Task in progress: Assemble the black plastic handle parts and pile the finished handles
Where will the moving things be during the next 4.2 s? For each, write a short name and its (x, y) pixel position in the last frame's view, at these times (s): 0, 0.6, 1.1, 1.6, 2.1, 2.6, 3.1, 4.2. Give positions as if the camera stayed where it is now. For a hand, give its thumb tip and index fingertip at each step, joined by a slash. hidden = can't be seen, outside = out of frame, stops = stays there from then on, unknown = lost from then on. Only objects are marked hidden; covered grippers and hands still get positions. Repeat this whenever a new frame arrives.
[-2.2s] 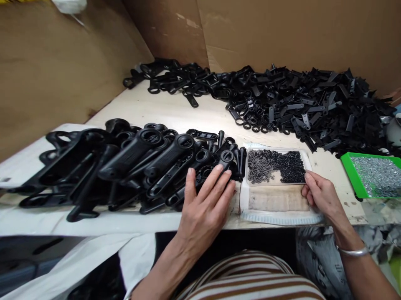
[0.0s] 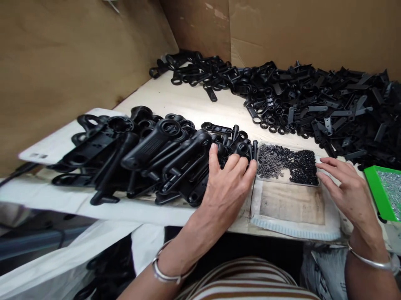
black plastic handle with ring end: hidden hidden (279, 184) (287, 201) stops
left hand: (247, 170)/(252, 165) (251, 160)/(255, 157) (257, 194)/(270, 192) (274, 211)/(281, 208) (271, 207)/(278, 211) (270, 207)/(277, 213) (269, 207)/(279, 211) (270, 206)/(280, 208)
right hand: (318, 172)/(313, 165) (309, 188)/(302, 180) (310, 188)/(306, 171) (302, 196)/(296, 190) (311, 201)/(304, 197) (306, 208)/(299, 202) (298, 209)/(290, 208) (297, 206)/(292, 209)

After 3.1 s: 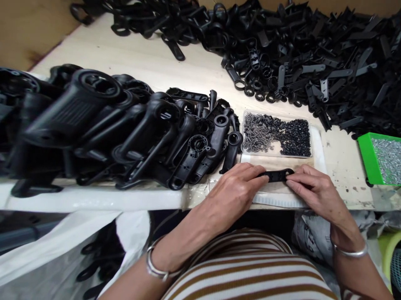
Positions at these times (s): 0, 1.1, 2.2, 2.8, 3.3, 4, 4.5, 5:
tiny metal spring: hidden hidden hidden hidden hidden (282, 144) (283, 148) (284, 153)
left hand: (257, 182)/(269, 186) (258, 181)/(269, 182) (270, 142)/(274, 148) (261, 134)/(266, 144) (274, 140)/(275, 150) (288, 143)/(285, 137) (287, 149)/(288, 143) (290, 156)/(287, 150)
right hand: (289, 182)/(281, 182) (289, 180)/(283, 182) (297, 141)/(290, 143) (288, 148)/(288, 149) (302, 145)/(294, 145) (290, 152)/(290, 146) (285, 148)/(285, 146) (294, 159)/(293, 149)

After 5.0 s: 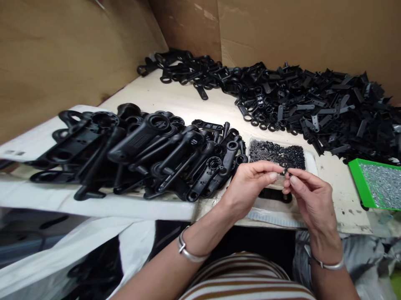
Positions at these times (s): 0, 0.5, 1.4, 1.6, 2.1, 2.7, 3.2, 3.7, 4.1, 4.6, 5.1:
tiny black plastic catch: (286, 170) (287, 183) (287, 183) (288, 183) (287, 182) (286, 184) (289, 185) (300, 188) (294, 199) hidden hidden
tiny metal spring: (281, 173) (282, 178) (283, 184) (283, 184) (284, 182) hidden hidden hidden hidden hidden hidden
left hand: (285, 176)/(283, 171) (285, 180)/(279, 172) (288, 185)/(281, 181) (290, 186)/(282, 181) (291, 186)/(284, 182) (291, 187)/(286, 187) (291, 190)/(292, 193) (276, 195)/(288, 196) (264, 201)/(270, 206) (267, 203)/(271, 204) (268, 205)/(273, 205)
right hand: (289, 179)/(289, 171) (286, 190)/(289, 185) (286, 187)/(291, 182) (287, 187)/(293, 182) (285, 187)/(289, 183) (285, 188)/(286, 184) (286, 190)/(285, 187) (299, 191)/(297, 191) (296, 202)/(292, 206) (286, 202)/(284, 206) (288, 200)/(285, 207)

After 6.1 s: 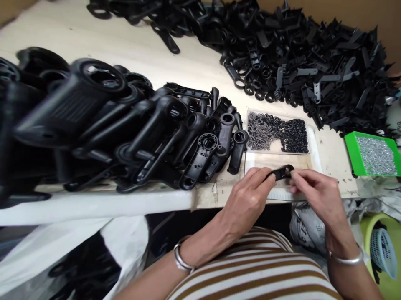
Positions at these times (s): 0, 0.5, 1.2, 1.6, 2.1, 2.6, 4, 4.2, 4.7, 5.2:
black plastic handle with ring end: (279, 173) (283, 174) (327, 149) stops
black plastic handle with ring end: (237, 152) (237, 152) (240, 146) (233, 154) (264, 173) (265, 172) (273, 173) stops
tiny metal spring: hidden hidden hidden hidden hidden hidden (282, 151) (278, 148) (273, 153) (283, 156)
left hand: (271, 181)/(278, 182) (275, 186)/(284, 182) (234, 169)/(249, 159) (234, 166)/(243, 161) (247, 178)/(256, 179) (260, 176)/(264, 173) (278, 153)/(284, 146) (275, 151)/(281, 148) (271, 157)/(276, 156) (286, 158)/(282, 152)
right hand: (293, 174)/(291, 177) (289, 171)/(293, 160) (333, 144)/(324, 129) (314, 143)/(308, 134) (282, 143)/(276, 142) (272, 143)/(272, 148) (287, 152)/(281, 159) (301, 144)/(295, 143) (297, 141)/(295, 144) (298, 145)/(296, 142)

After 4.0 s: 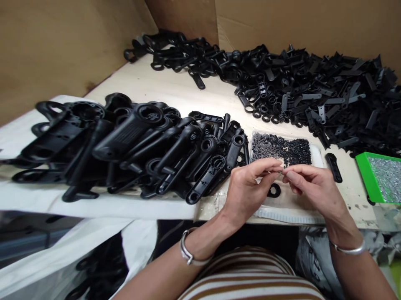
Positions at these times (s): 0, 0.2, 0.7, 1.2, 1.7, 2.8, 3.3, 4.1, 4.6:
tiny metal spring: (281, 171) (276, 168) (271, 173) (279, 176) (281, 174) (280, 176) (279, 177) hidden hidden
tiny black plastic catch: hidden hidden hidden (297, 161) (287, 173) (285, 177) (282, 177) (286, 182) hidden
left hand: (277, 173)/(282, 166) (273, 171)/(279, 169) (269, 176)/(273, 175) (281, 178)/(277, 172) (290, 176)/(281, 171) (285, 178)/(277, 174) (283, 180)/(278, 178) (269, 191)/(279, 185) (256, 200)/(264, 204)
right hand: (286, 172)/(281, 178) (302, 163)/(297, 163) (301, 160)/(299, 163) (299, 165)/(298, 162) (293, 179)/(294, 174) (287, 179)/(283, 179) (285, 180)/(281, 180) (288, 183)/(284, 186) (283, 198)/(280, 202)

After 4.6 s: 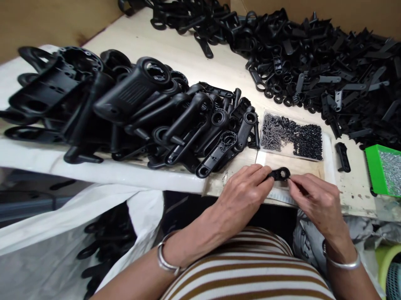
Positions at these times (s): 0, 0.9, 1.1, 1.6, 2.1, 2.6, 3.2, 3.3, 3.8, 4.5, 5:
black plastic handle with ring end: (276, 174) (273, 174) (271, 175) (272, 175) (276, 174) (278, 175) (279, 173) (279, 173) (281, 176) (281, 174) (289, 174)
left hand: (266, 180)/(271, 186) (265, 181)/(270, 190) (265, 181)/(271, 188) (266, 182)/(271, 190) (268, 181)/(276, 186) (273, 187)/(279, 190) (275, 184)/(281, 187) (274, 184)/(281, 188) (272, 188)/(284, 192) (274, 185)/(281, 192) (279, 190)/(288, 189)
right hand: (291, 182)/(287, 185) (283, 182)/(285, 192) (283, 180)/(287, 192) (294, 185)/(285, 190) (293, 173)/(297, 160) (280, 176)/(286, 160) (290, 172)/(286, 163) (290, 172)/(286, 163) (287, 178)/(282, 167) (295, 174)/(284, 167) (300, 174)/(290, 164)

